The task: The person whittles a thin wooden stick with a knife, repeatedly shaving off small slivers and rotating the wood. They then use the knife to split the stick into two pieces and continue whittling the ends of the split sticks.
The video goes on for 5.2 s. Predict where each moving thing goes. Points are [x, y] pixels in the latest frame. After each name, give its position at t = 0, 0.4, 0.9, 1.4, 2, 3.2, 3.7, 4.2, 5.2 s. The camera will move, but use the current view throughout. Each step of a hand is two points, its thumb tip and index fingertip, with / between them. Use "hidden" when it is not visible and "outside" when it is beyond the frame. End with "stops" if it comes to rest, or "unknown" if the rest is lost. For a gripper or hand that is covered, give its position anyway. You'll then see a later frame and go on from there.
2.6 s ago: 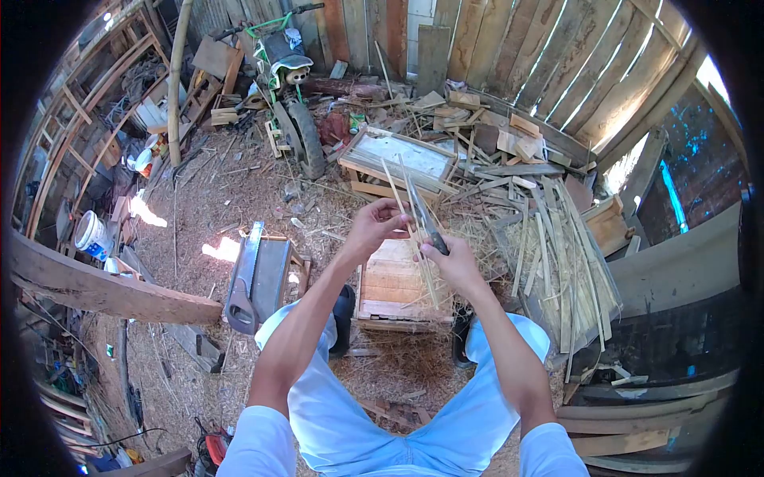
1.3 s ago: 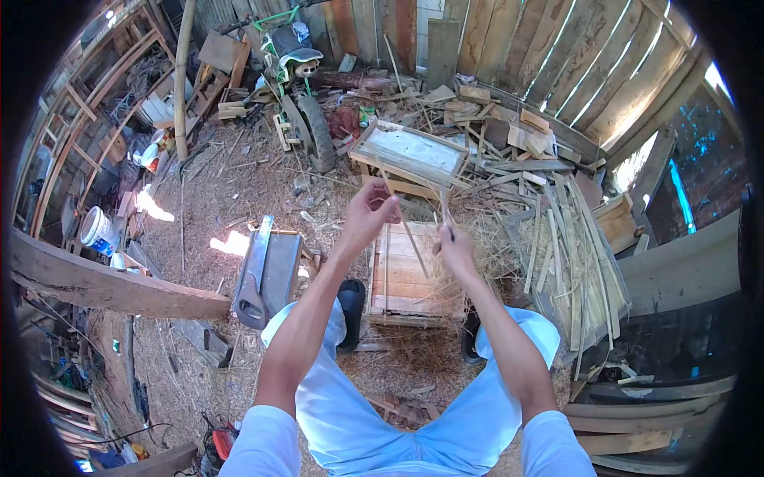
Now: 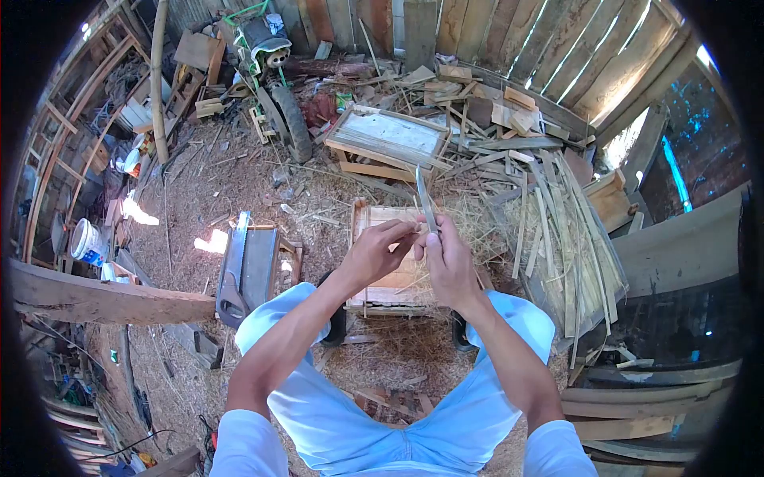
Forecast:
knife with dark handle: [426, 205] [420, 209] [416, 228] [418, 248] stops
thin wooden stick: [418, 217] [417, 229] [414, 249] [417, 270] stops
left hand: [411, 239]/[420, 224] [408, 243]/[416, 229] [407, 262]/[417, 242] [405, 282]/[418, 254] [405, 281]/[418, 255] stops
right hand: [433, 230]/[424, 220] [429, 233]/[425, 225] [425, 257]/[419, 249] [426, 276]/[423, 267] [425, 276]/[423, 264] [424, 274]/[422, 253] stops

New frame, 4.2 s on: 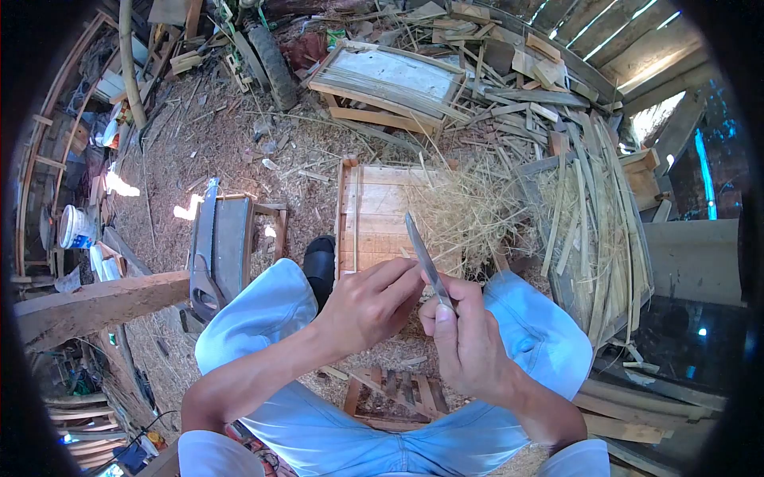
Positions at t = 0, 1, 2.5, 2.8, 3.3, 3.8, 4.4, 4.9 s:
knife with dark handle: [427, 262] [429, 262] [440, 248] [447, 239] [457, 214] [456, 196] [476, 193] [437, 186]
thin wooden stick: [426, 280] [427, 280] [440, 280] [445, 276] [450, 249] [454, 238] [466, 236] [436, 238]
left hand: [402, 292]/[426, 266] [405, 290]/[429, 265] [420, 301]/[441, 270] [422, 301]/[443, 270] [434, 261]/[445, 240] [432, 253]/[455, 217] [437, 257]/[458, 215] [430, 258]/[436, 236]
right hand: [439, 307]/[436, 272] [434, 306]/[436, 270] [441, 297]/[450, 276] [450, 291]/[459, 276] [467, 267]/[464, 246] [453, 256]/[457, 233] [466, 247]/[469, 234] [447, 252]/[449, 231]

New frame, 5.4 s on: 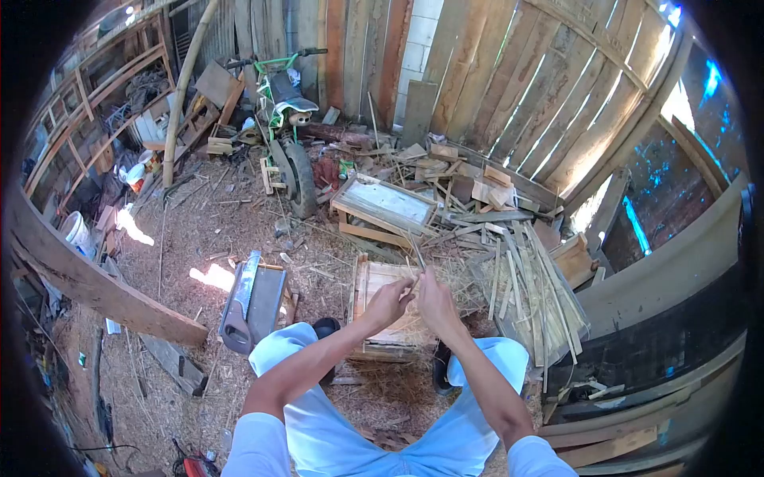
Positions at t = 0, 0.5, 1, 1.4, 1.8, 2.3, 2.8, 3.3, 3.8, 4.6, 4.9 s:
knife with dark handle: [420, 258] [421, 258] [419, 260] [457, 251] [493, 265] [531, 302] [534, 325] [540, 327] [548, 331] [552, 348] [555, 336]
thin wooden stick: [413, 286] [412, 284] [410, 292] [435, 278] [477, 302] [499, 325] [499, 340] [502, 337] [507, 346] stops
left hand: [414, 288]/[413, 279] [415, 288]/[414, 285] [416, 294]/[414, 290] [424, 291]/[436, 270] [456, 298]/[483, 283] [487, 329]/[502, 310] [491, 341]/[507, 324] [492, 342]/[508, 323] [487, 362]/[517, 330] [451, 365]/[522, 334] [445, 369]/[524, 336]
right hand: [424, 275]/[426, 276] [423, 275]/[425, 274] [426, 279]/[423, 273] [460, 284]/[444, 268] [497, 313]/[476, 292] [531, 353]/[515, 317] [531, 372]/[524, 331] [535, 377]/[532, 332] [535, 386]/[538, 338] [528, 401]/[541, 359] [526, 396]/[547, 350]

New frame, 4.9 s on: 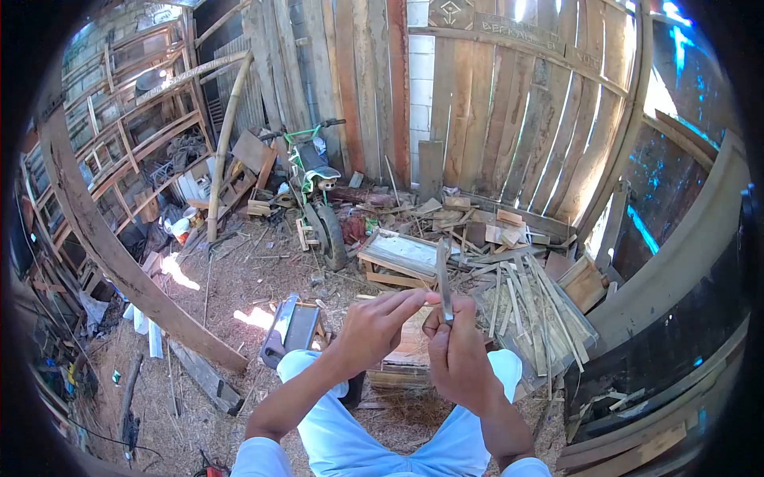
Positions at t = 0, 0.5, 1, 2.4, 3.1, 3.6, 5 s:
knife with dark handle: [444, 284] [451, 291] [453, 277] [417, 291] [411, 290] [408, 293] [405, 332]
thin wooden stick: [433, 304] [446, 312] [449, 304] [417, 308] [412, 306] [408, 308] [400, 318]
left hand: [396, 322]/[431, 289] [405, 319]/[435, 300] [415, 314]/[442, 296] [418, 316]/[422, 301] [409, 312]/[416, 300] [407, 308]/[408, 304] [406, 305]/[404, 301]
right hand: [437, 328]/[439, 292] [450, 330]/[450, 304] [451, 309]/[459, 296] [417, 305]/[425, 301] [413, 302]/[419, 293] [413, 306]/[419, 298] [409, 335]/[411, 337]

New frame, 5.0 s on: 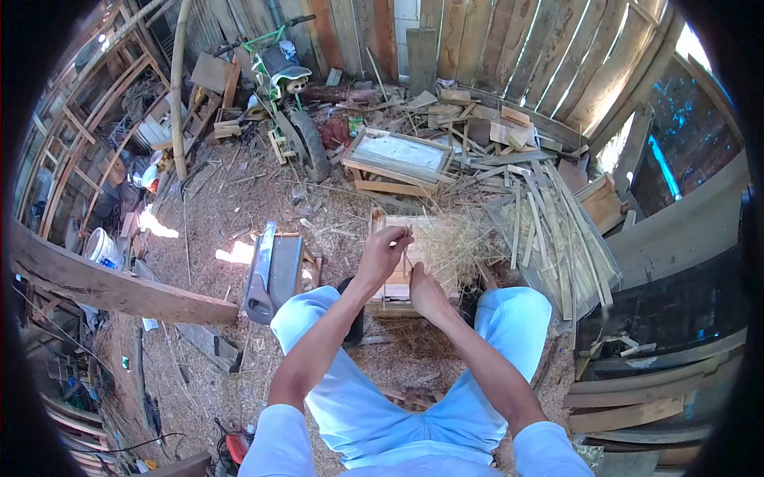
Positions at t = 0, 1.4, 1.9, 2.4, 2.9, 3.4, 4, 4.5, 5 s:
knife with dark handle: [411, 267] hidden [426, 261] [420, 220] [422, 218] [413, 248] [430, 216] [448, 201] [464, 205]
thin wooden stick: [405, 255] [410, 262] [376, 232] [389, 234] [389, 210] [368, 217] [373, 192] [403, 173] [427, 181]
thin wooden stick: hidden hidden [384, 243] [401, 259] [409, 272] [401, 271] [410, 283] stops
left hand: [411, 237]/[408, 231] [415, 243]/[413, 237] [369, 197]/[367, 197] [378, 195]/[377, 197] [396, 221]/[395, 220] [374, 217]/[374, 211] [381, 201]/[381, 190] [413, 201]/[415, 190] [412, 203]/[419, 200]
right hand: [416, 272]/[419, 273] [414, 292]/[416, 289] [428, 274]/[433, 276] [405, 256]/[415, 248] [406, 253]/[418, 243] [406, 268]/[416, 265] [415, 247]/[425, 243] [427, 233]/[440, 227] [465, 201]/[458, 205]

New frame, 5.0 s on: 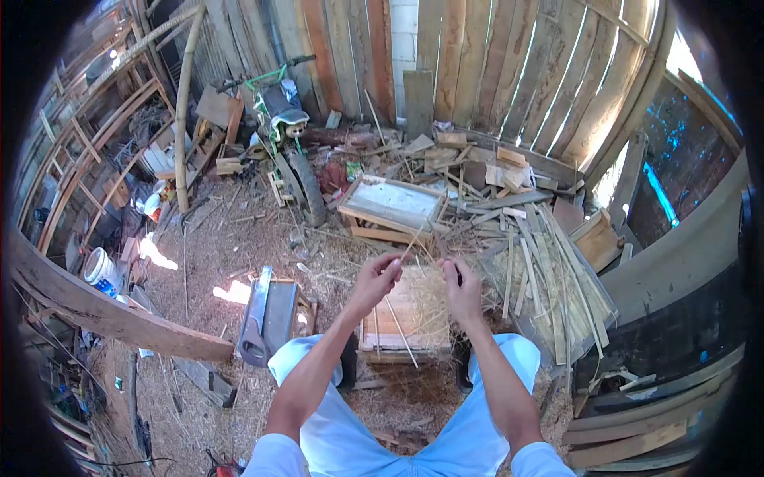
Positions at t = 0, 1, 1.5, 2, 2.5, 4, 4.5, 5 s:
knife with dark handle: [451, 261] [431, 264] [398, 268] [401, 276] [458, 238] [422, 257] [405, 288] [414, 277]
thin wooden stick: [415, 237] [410, 213] [443, 245] [453, 242] [432, 269] [455, 247] [451, 255] [457, 258]
left hand: [400, 259]/[408, 255] [382, 269]/[393, 266] [402, 284]/[409, 284] [409, 286]/[414, 296] [393, 302]/[395, 316] [408, 289]/[410, 289] [403, 296]/[408, 290] [409, 297]/[409, 297]
right hand: [452, 258]/[446, 261] [441, 282]/[429, 278] [415, 281]/[406, 275] [421, 285]/[415, 297] [466, 249]/[454, 247] [433, 270]/[423, 276] [411, 288]/[407, 302] [426, 281]/[418, 292]

